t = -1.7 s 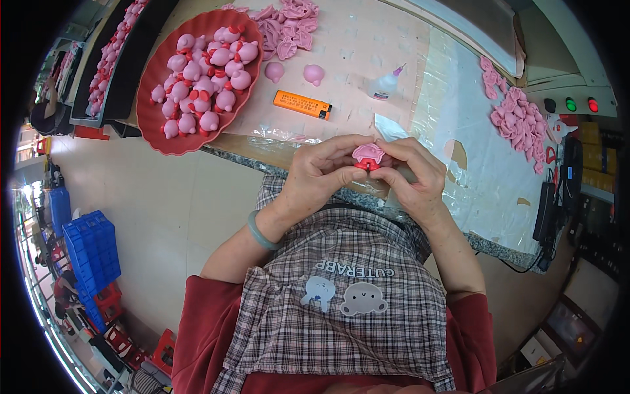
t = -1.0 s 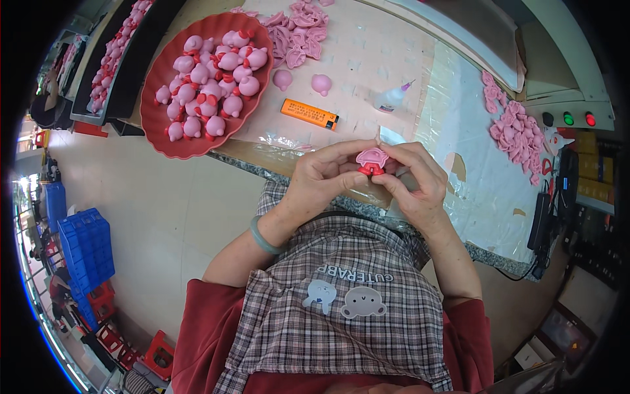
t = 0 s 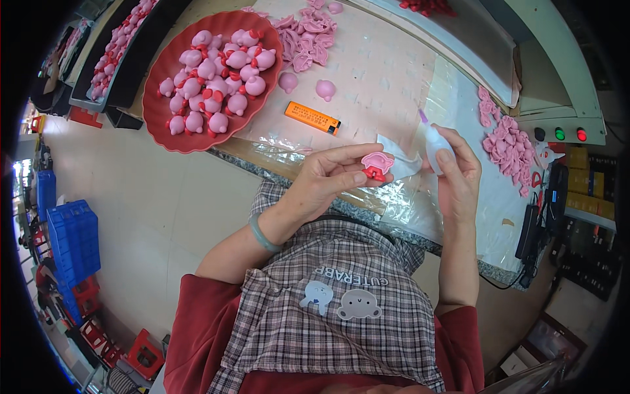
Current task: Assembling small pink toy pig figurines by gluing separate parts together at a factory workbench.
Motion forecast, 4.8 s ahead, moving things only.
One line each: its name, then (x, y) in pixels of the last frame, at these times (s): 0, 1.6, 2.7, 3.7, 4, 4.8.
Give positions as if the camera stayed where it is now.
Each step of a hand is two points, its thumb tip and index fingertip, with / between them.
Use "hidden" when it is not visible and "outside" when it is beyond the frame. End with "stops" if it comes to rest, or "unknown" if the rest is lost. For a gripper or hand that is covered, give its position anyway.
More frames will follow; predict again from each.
glue bottle with purple nozzle: (437, 148) (432, 185) stops
right hand: (435, 153)/(434, 129) (424, 187)/(451, 150) (423, 191)/(450, 152) (421, 190)/(449, 153) (426, 187)/(453, 153) (428, 193)/(455, 160)

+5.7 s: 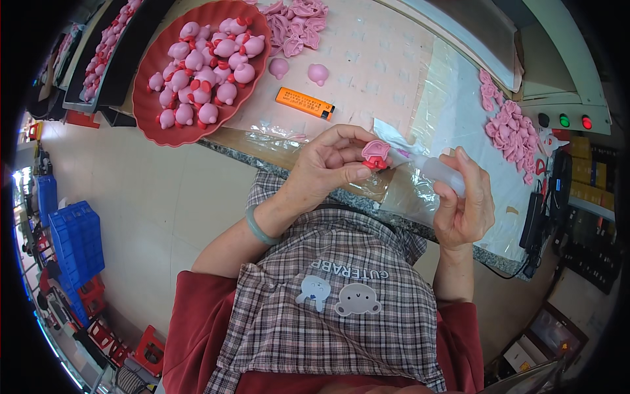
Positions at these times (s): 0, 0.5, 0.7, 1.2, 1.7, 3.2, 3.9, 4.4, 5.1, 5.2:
glue bottle with purple nozzle: (440, 172) (444, 173) (440, 176) (435, 177) (439, 174) (436, 175) (432, 110) (392, 91) stops
right hand: (434, 178)/(462, 147) (440, 181)/(467, 147) (439, 184)/(464, 148) (431, 185)/(457, 152) (431, 177)/(457, 143) (431, 178)/(453, 142) (422, 119)/(435, 93) (434, 108)/(437, 90) (497, 143)/(504, 144) (494, 143)/(498, 146)

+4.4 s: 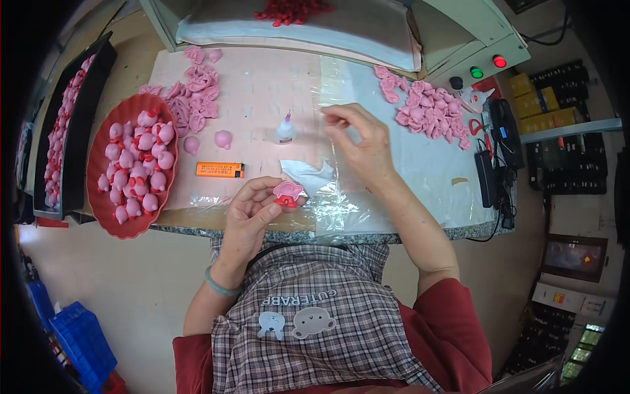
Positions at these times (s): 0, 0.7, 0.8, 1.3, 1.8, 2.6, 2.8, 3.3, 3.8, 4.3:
pink toy body with red feet: (287, 194) (289, 195) (290, 194) (290, 195) (290, 196) (301, 209) (302, 209) (299, 208) (290, 197) (293, 195)
pink toy half shell: hidden hidden (406, 126) (387, 149) (381, 148) (312, 204) (312, 204) (306, 202) (298, 193) (301, 193)
left hand: (279, 205)/(281, 181) (281, 206)/(282, 181) (280, 204)/(281, 180) (281, 203)/(284, 179) (279, 205)/(284, 177) (295, 213)/(297, 190) (298, 214)/(300, 191) (296, 213)/(296, 188) (284, 197)/(284, 177) (282, 199)/(284, 177)
right hand: (330, 128)/(327, 111) (416, 127)/(422, 126) (410, 129)/(416, 130) (396, 144)/(397, 143) (385, 158)/(387, 140) (316, 214)/(312, 194) (316, 213)/(311, 195) (314, 210)/(305, 193) (299, 203)/(291, 180) (302, 201)/(294, 179)

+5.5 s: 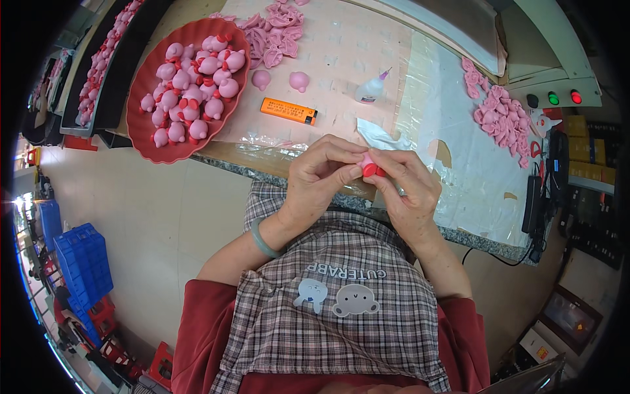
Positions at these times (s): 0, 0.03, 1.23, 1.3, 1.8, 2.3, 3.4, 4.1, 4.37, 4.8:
left hand: (358, 171)/(362, 159) (358, 171)/(362, 159) (359, 169)/(362, 159) (359, 168)/(362, 159) (360, 168)/(362, 158) (360, 167)/(362, 157) (362, 174)/(370, 163) (368, 179)/(368, 151) (368, 178)/(365, 151) (362, 174)/(364, 145)

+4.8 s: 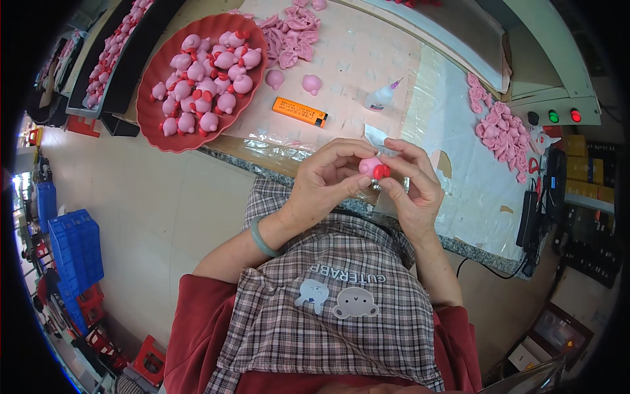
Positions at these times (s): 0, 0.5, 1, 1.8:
pink toy body with red feet: (374, 168) (349, 146) (350, 149) (364, 161)
white wiping tissue: (377, 138) (382, 153) (394, 159) (385, 159)
left hand: (367, 178)/(370, 150) (332, 142)/(350, 130) (339, 149)/(355, 127) (354, 163)/(365, 141)
right hand: (383, 178)/(388, 154) (398, 160)/(397, 150) (402, 156)/(403, 152) (394, 157)/(394, 147)

